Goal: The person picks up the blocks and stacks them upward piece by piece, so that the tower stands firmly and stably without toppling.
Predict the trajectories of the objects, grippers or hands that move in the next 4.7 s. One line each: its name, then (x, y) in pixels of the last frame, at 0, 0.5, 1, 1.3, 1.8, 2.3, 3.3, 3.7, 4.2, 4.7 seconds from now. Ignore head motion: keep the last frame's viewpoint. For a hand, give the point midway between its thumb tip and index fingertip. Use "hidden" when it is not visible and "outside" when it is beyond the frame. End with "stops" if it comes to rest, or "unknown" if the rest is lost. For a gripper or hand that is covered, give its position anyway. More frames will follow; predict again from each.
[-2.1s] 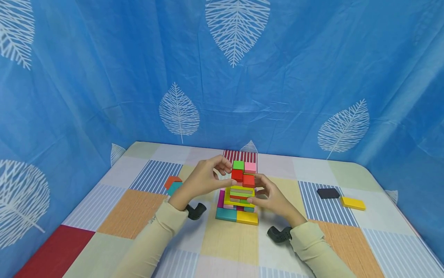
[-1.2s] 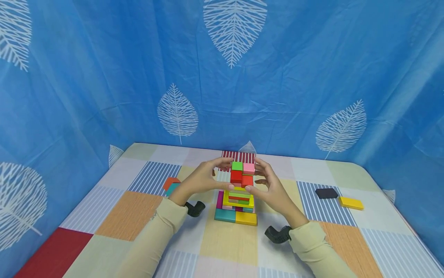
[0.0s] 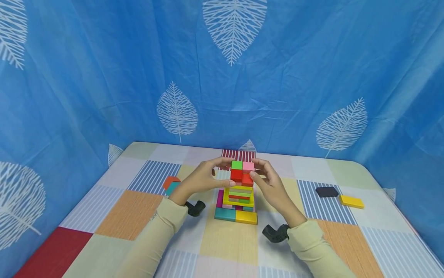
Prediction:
green square block: hidden hidden (177, 206) (177, 206) (177, 207) (190, 200) (244, 168) (251, 175) stops
left hand: (235, 172) (235, 173) (219, 179) (193, 195) (175, 208) (189, 204) (244, 171) (251, 177) (248, 175) (234, 169)
right hand: (252, 168) (251, 172) (251, 178) (249, 186) (249, 192) (249, 193) (248, 194) (248, 191) (248, 193) (256, 171)

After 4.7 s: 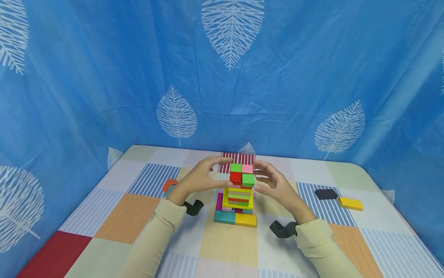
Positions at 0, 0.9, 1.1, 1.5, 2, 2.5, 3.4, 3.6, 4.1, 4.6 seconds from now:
black rectangular block: (326, 194) (326, 194) (326, 194) (326, 194) (322, 193) (297, 181) (274, 169) (266, 168) (250, 164) (244, 165)
left hand: (233, 172) (233, 175) (234, 180) (236, 182) stops
right hand: (255, 174) (258, 173) (276, 173) (318, 178) (329, 195) (304, 183) (282, 171) (276, 169) (260, 165) (254, 165)

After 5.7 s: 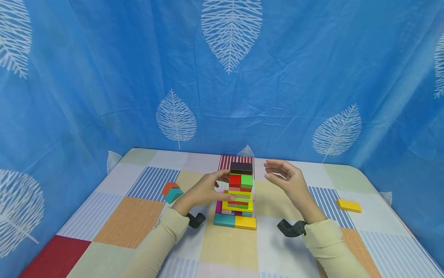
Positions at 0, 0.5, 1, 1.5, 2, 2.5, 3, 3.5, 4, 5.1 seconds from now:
yellow rectangular block: (350, 205) (350, 205) (350, 205) (350, 205) (350, 204) (345, 201) (327, 191) (310, 184) (287, 182) (247, 179)
right hand: (268, 169) (294, 175) (328, 178) (354, 189) (361, 202) (354, 203) (335, 193) (317, 186) (296, 187) (258, 181)

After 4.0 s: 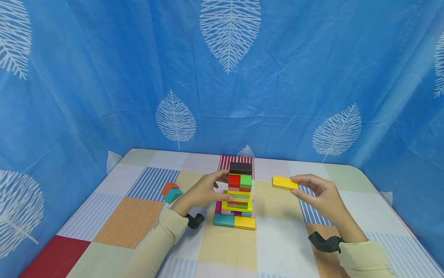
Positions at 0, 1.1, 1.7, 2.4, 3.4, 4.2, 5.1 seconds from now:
yellow rectangular block: (285, 183) (245, 179) (241, 177) stops
orange triangular block: (169, 187) (169, 187) (169, 187) (169, 187) (169, 187) (177, 173) (232, 160)
left hand: (234, 184) (235, 179) (235, 173) (234, 172) (177, 180) (177, 170) (232, 158)
right hand: (296, 187) (257, 181) (251, 178) (251, 170) (250, 173) stops

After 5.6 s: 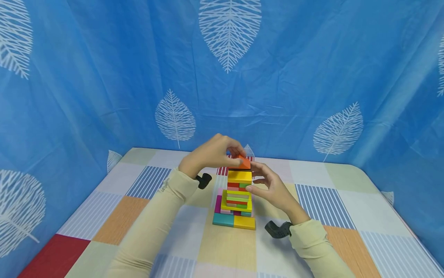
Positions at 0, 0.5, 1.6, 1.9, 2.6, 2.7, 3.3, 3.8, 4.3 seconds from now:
teal triangular block: (172, 194) (172, 194) (172, 194) (172, 194) (174, 192) (175, 192) (190, 182) (205, 170) (226, 170)
left hand: (245, 161) (245, 161) (181, 174) (172, 191) (174, 196) (175, 196) (189, 183) (204, 170) (225, 170)

